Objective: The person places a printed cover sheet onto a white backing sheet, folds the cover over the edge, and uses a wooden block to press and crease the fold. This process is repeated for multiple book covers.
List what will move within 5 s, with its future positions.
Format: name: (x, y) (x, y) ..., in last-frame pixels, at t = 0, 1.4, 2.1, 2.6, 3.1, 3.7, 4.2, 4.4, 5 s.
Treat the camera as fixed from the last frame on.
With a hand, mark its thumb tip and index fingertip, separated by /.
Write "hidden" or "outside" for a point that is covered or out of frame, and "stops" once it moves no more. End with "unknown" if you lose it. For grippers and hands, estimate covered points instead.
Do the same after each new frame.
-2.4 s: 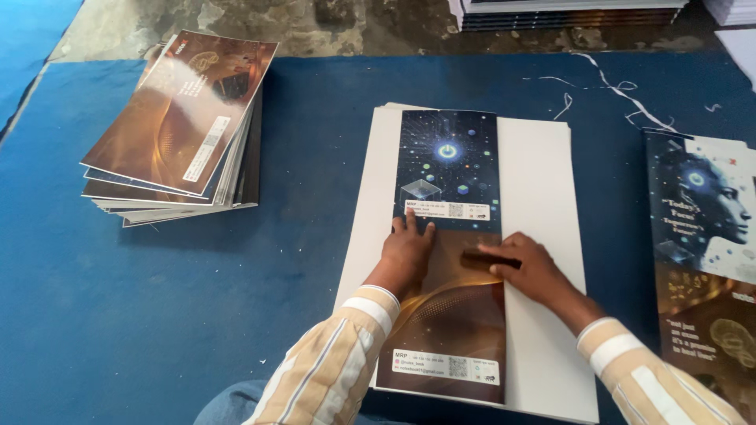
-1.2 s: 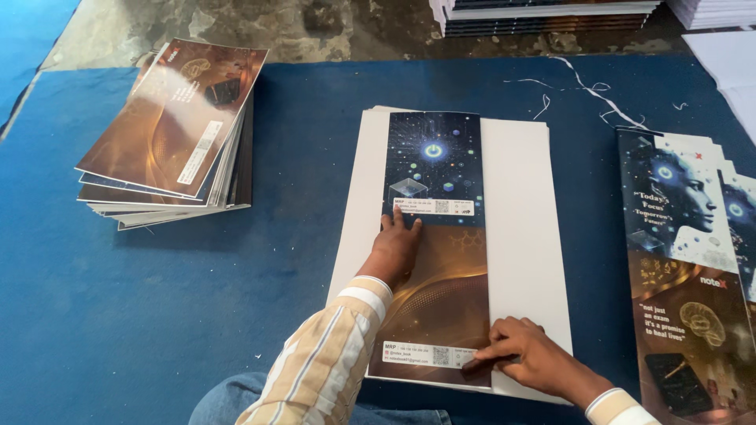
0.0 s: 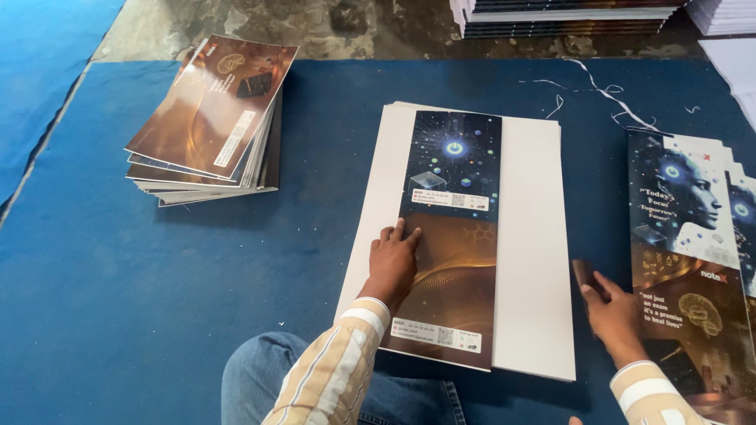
blue and brown printed cover sheet: (449, 234) (559, 226) (703, 268) (686, 259) stops
blue and brown printed cover sheet: hidden (450, 239) (450, 239) (450, 239) (450, 239) (463, 237) (489, 238) (486, 244) (495, 239)
dark wooden block: (588, 283) hidden (586, 302) stops
left hand: (414, 258)/(419, 228) (420, 262)/(405, 227) (419, 271)/(408, 232) (416, 277)/(411, 235) (423, 280)/(397, 238) (424, 278)/(398, 237) (404, 264)/(382, 233) (408, 254)/(382, 234) (403, 239)/(394, 239)
right hand: (584, 290)/(596, 277) (588, 273)/(608, 248) (694, 316)/(709, 285) (560, 278)/(581, 268) (545, 280)/(573, 275) (560, 275)/(577, 273) (597, 281)/(605, 278) (596, 280)/(607, 270) (612, 269)/(621, 280)

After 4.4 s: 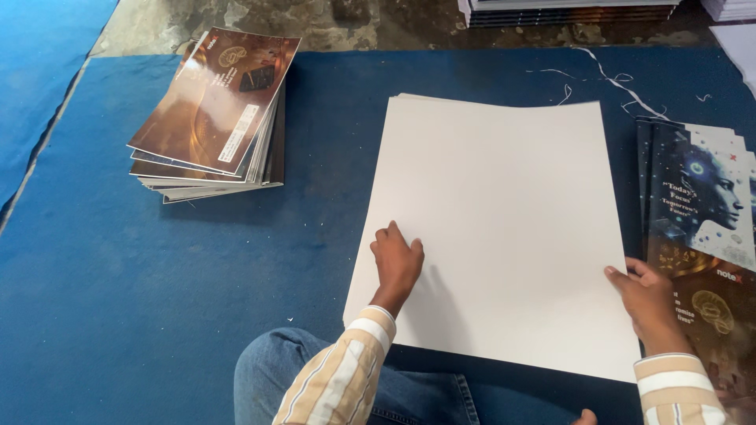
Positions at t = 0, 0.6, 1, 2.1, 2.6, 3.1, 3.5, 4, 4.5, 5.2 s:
blue and brown printed cover sheet: (506, 230) (516, 225) (515, 219) (479, 193) (469, 193) (468, 197) (462, 201) stops
left hand: (418, 244)/(391, 224) (412, 229)/(403, 229) (416, 228)/(406, 214) (437, 201)/(436, 222) (438, 214)/(433, 221) (432, 219)/(414, 216) (424, 220)/(413, 215) (418, 218)/(414, 215) (415, 218)/(412, 211) (435, 247)/(436, 202)
right hand: (606, 269)/(617, 259) (622, 257)/(632, 268) (600, 229)/(618, 238) (462, 217)/(459, 200) (469, 211)/(467, 187) (478, 206)/(507, 171) (468, 212)/(498, 174) (462, 211)/(492, 174) (461, 214)/(489, 177) (471, 214)/(493, 180)

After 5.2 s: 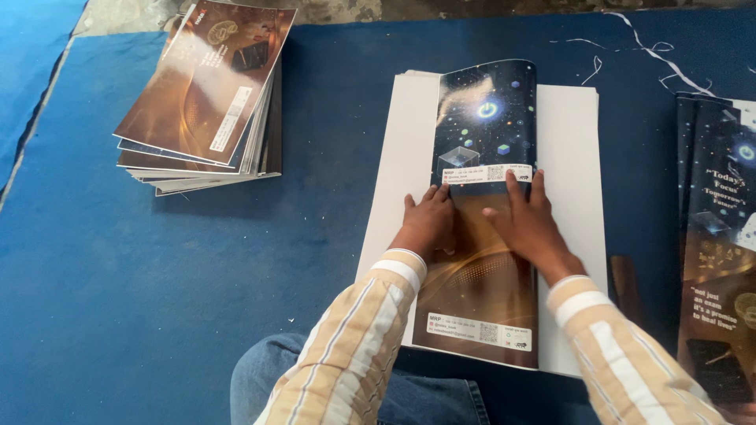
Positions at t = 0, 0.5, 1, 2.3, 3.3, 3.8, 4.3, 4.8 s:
dark wooden block: (625, 292) (625, 293) (617, 242) (527, 226) (535, 138) (542, 96) (545, 77) (549, 83)
left hand: (448, 249)/(450, 200) (446, 248)/(450, 198) (453, 238)/(469, 192) (447, 246)/(468, 196) (450, 238)/(473, 195) stops
right hand: (488, 213)/(512, 175) (618, 279)/(639, 288) (617, 254)/(625, 235) (539, 241)/(530, 218) (546, 152)/(541, 129) (551, 113)/(550, 91) (551, 92)/(558, 73) (552, 98)/(559, 77)

